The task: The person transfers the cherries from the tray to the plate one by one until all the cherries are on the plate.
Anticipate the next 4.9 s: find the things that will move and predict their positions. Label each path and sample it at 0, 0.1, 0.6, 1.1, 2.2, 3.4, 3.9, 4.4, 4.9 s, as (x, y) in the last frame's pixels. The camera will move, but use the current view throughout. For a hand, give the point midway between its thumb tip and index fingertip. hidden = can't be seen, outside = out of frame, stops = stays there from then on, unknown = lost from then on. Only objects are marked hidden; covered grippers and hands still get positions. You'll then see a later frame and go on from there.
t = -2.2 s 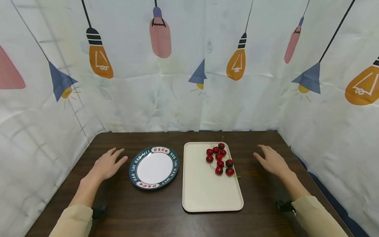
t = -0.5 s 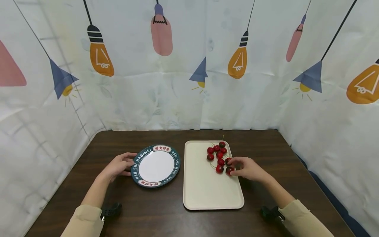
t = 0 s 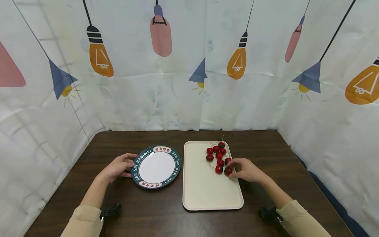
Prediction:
red cherry: (229, 171) (228, 171) (227, 171) (227, 167) (202, 160) (176, 162) (164, 169) (157, 173) (157, 173)
right hand: (223, 174) (223, 174) (221, 174) (221, 170) (197, 163) (168, 164) (156, 172) (150, 175) (156, 173)

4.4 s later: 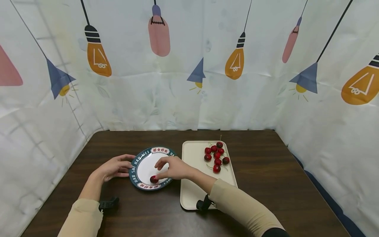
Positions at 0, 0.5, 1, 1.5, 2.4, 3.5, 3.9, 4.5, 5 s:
right hand: (149, 175) (154, 173) (169, 169) (188, 168) (208, 163) (221, 160) (221, 163) (221, 162) (216, 157)

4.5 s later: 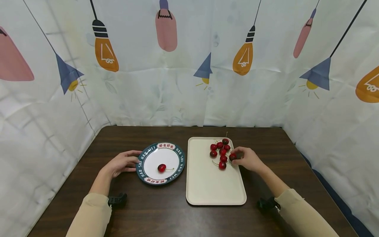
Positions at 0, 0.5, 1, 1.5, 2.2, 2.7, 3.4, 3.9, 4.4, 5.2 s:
dark red cherry: (233, 157) (228, 152) (217, 150) (200, 153) (182, 160) (175, 164) stops
right hand: (227, 159) (221, 154) (209, 151) (194, 155) (174, 163) (166, 166) (178, 163) (194, 162) (208, 156) (221, 157)

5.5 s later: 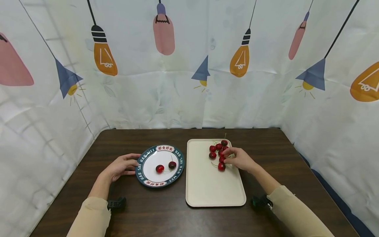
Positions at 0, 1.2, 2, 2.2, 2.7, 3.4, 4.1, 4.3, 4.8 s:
red cherry: (222, 160) (222, 160) (221, 153) (218, 153) (206, 152) (187, 158) (172, 168) (170, 168) (170, 172)
right hand: (218, 160) (217, 162) (215, 155) (212, 154) (200, 154) (180, 160) (165, 170) (162, 170) (166, 167)

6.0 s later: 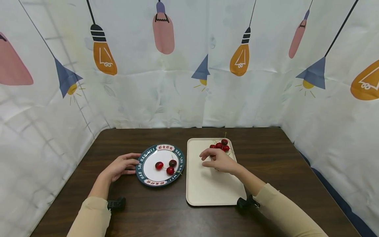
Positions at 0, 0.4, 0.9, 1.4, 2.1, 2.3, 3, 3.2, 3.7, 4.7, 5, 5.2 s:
red cherry: (220, 167) (220, 167) (220, 167) (220, 167) (220, 168) (219, 166) (211, 161) (206, 161) (192, 164) (172, 170) stops
right hand: (196, 162) (204, 162) (212, 161) (215, 164) (213, 170) (213, 169) (205, 164) (199, 164) (185, 166) (165, 172) stops

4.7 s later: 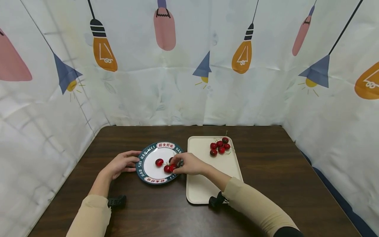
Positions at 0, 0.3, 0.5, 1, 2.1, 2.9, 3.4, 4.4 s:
right hand: (165, 170) (163, 170) (163, 168) (172, 163) (204, 153) (218, 150) (223, 146) (221, 148)

